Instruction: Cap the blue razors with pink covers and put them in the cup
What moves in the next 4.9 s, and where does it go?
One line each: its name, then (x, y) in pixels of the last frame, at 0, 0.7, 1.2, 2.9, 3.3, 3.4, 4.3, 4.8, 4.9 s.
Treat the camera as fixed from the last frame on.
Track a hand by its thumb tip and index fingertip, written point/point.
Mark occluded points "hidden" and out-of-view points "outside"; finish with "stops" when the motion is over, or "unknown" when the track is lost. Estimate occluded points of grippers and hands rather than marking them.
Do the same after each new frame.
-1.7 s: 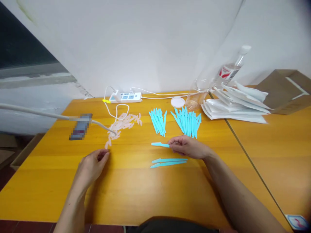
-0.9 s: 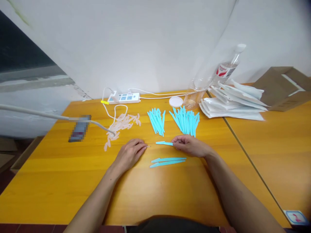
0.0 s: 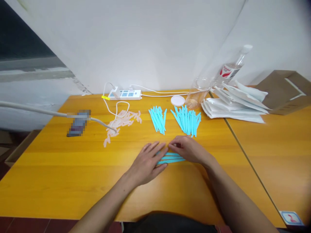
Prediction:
blue razor: (170, 161) (170, 161) (170, 161) (170, 161) (172, 169) (172, 170) (169, 171) stops
blue razor: (170, 157) (170, 157) (170, 157) (170, 157) (174, 166) (174, 167) (169, 167) stops
blue razor: hidden (167, 120) (165, 146) (166, 154) (168, 155) (168, 156) (170, 159) stops
blue razor: hidden hidden (165, 118) (165, 118) (164, 118) (164, 119) (168, 147) stops
pink razor cover: hidden (108, 137) (109, 145) (155, 152) (156, 155) (156, 155) (157, 160) stops
pink razor cover: hidden hidden hidden hidden hidden hidden (138, 143) (153, 144) (156, 146)
left hand: (164, 164)/(168, 149) (107, 145)/(111, 137) (106, 147)/(109, 144) (159, 154)/(162, 149) (168, 174)/(176, 162) (167, 175)/(174, 161) (135, 145)/(136, 144) (151, 146)/(152, 145) (154, 147)/(154, 146)
right hand: (169, 145)/(171, 152) (167, 122)/(168, 125) (167, 145)/(166, 153) (170, 150)/(173, 156) (162, 124)/(165, 127) (162, 124)/(165, 127) (171, 149)/(172, 150) stops

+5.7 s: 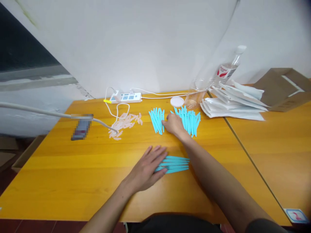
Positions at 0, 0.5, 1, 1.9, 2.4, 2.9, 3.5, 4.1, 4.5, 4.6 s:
blue razor: (163, 120) (173, 121) (168, 144) (168, 145) (167, 146) (169, 151) (170, 158) stops
blue razor: hidden hidden hidden hidden hidden hidden (161, 117) (165, 124) (168, 140) (168, 140)
pink razor cover: hidden (119, 134) (143, 140) (151, 143) (154, 146) (155, 151) (157, 157) stops
pink razor cover: hidden hidden (122, 134) (122, 134) (122, 134) (122, 134) (122, 134) (127, 137) (144, 137) (148, 138)
left hand: (163, 168)/(168, 152) (118, 141)/(120, 139) (141, 142)/(143, 141) (150, 145)/(151, 145) (153, 147)/(154, 147) (168, 162)/(170, 148) (141, 148)/(142, 137) (127, 138)/(128, 139) (143, 139)/(143, 138) (146, 140)/(146, 138)
right hand: (165, 120)/(167, 121) (173, 126)/(172, 126) (169, 144)/(173, 151) (168, 145)/(176, 151) (168, 146)/(175, 153) (171, 146)/(172, 151) (158, 124)/(160, 126) (165, 127)/(165, 128) (172, 142)/(172, 144) (172, 142)/(172, 146)

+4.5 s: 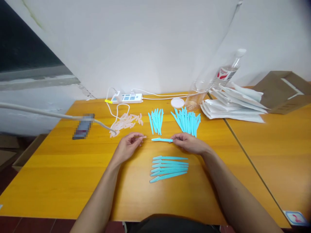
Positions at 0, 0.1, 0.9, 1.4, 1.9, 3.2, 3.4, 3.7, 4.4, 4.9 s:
blue razor: (168, 140) (168, 141) (168, 141) (168, 158) (168, 159) (168, 159) (168, 159) (168, 159) hidden hidden
blue razor: hidden hidden hidden hidden (159, 120) (168, 139) (167, 141) (167, 141) (171, 155) hidden
pink razor cover: (144, 137) (148, 138) (154, 142) (154, 157) (154, 164) (154, 164) (154, 164) (154, 164) hidden hidden
pink razor cover: hidden hidden hidden hidden hidden (141, 142) (148, 139) (151, 140) hidden hidden
left hand: (143, 139)/(143, 138) (146, 140)/(147, 139) (150, 146)/(152, 143) (159, 158)/(163, 156) (134, 136)/(135, 135) (141, 141)/(139, 140) (146, 138)/(145, 136) (149, 140)/(147, 138) (168, 169)/(172, 154) (146, 151)/(149, 142)
right hand: (172, 142)/(172, 145) (172, 143)/(172, 146) (173, 143)/(172, 147) (172, 146)/(181, 153) (156, 126)/(158, 126) (168, 140)/(168, 145) (167, 142)/(165, 145) (167, 142)/(166, 146) (169, 138)/(171, 143) (161, 123)/(162, 126)

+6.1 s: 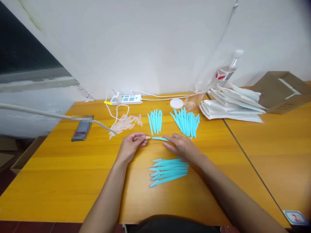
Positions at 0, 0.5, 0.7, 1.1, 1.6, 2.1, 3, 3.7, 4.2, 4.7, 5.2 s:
blue razor: (163, 139) (162, 141) (162, 142) (162, 142) (165, 156) hidden hidden hidden hidden hidden hidden
blue razor: hidden hidden hidden hidden hidden (161, 120) (165, 137) (166, 143) (165, 144) (166, 157) hidden
pink razor cover: (147, 137) (151, 141) (149, 140) (150, 141) (157, 157) hidden hidden hidden hidden hidden hidden
pink razor cover: hidden hidden hidden hidden hidden hidden (112, 135) (146, 141) (152, 144) hidden hidden
left hand: (147, 137)/(145, 136) (149, 139)/(148, 140) (148, 140)/(146, 140) (149, 141)/(147, 141) (159, 156)/(157, 158) (174, 185)/(181, 164) (113, 137)/(111, 138) (146, 143)/(146, 140) (149, 144)/(151, 148) (160, 157)/(163, 152) (149, 153)/(153, 143)
right hand: (167, 143)/(163, 138) (166, 144)/(162, 140) (167, 144)/(162, 140) (167, 144)/(162, 141) (168, 154)/(170, 160) (163, 127)/(166, 129) (172, 141)/(170, 142) (173, 145)/(171, 147) (173, 146)/(171, 149) (171, 154)/(176, 159) (161, 121)/(163, 123)

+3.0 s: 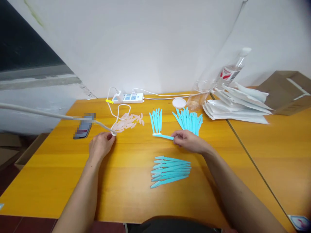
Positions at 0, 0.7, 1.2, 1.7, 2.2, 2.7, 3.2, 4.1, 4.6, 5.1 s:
blue razor: (168, 137) (168, 143) (167, 144) (168, 158) hidden hidden hidden hidden hidden hidden
blue razor: hidden hidden hidden (161, 120) (161, 119) (168, 121) (166, 139) (164, 140) (165, 145) (174, 157)
pink razor cover: (113, 134) (148, 141) (154, 144) hidden hidden hidden hidden hidden hidden hidden
pink razor cover: hidden (127, 131) (127, 131) (127, 131) (127, 131) (129, 134) (143, 136) (149, 141) (154, 147) hidden
left hand: (115, 135)/(113, 137) (147, 142)/(148, 139) (151, 144)/(153, 148) (162, 157)/(165, 152) (151, 153)/(155, 143) (128, 136)/(128, 137) (143, 140)/(143, 136) (147, 140)/(146, 138) (157, 147)/(158, 146) (167, 166)/(171, 152)
right hand: (175, 141)/(172, 142) (175, 145)/(173, 147) (175, 146)/(173, 149) (173, 155)/(178, 159) (163, 121)/(165, 123) (170, 127)/(171, 128) (174, 140)/(167, 139) (174, 141)/(165, 138) (171, 148)/(164, 144) unknown

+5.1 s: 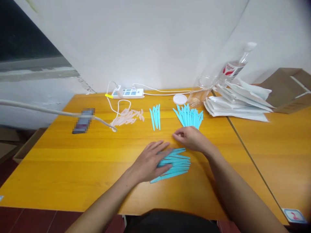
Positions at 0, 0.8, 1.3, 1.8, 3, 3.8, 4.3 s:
blue razor: hidden (164, 122) (164, 140) (165, 140) (166, 139) (172, 156) (171, 155)
blue razor: hidden hidden (160, 115) (160, 115) (160, 115) (160, 115) (167, 113)
pink razor cover: hidden hidden (141, 130) (149, 139) (150, 140) (155, 149) (158, 155)
left hand: (166, 162)/(170, 148) (133, 123)/(134, 121) (141, 134)/(142, 133) (148, 138)/(146, 140) (149, 140)/(147, 141) (170, 168)/(171, 147) (128, 125)/(129, 124)

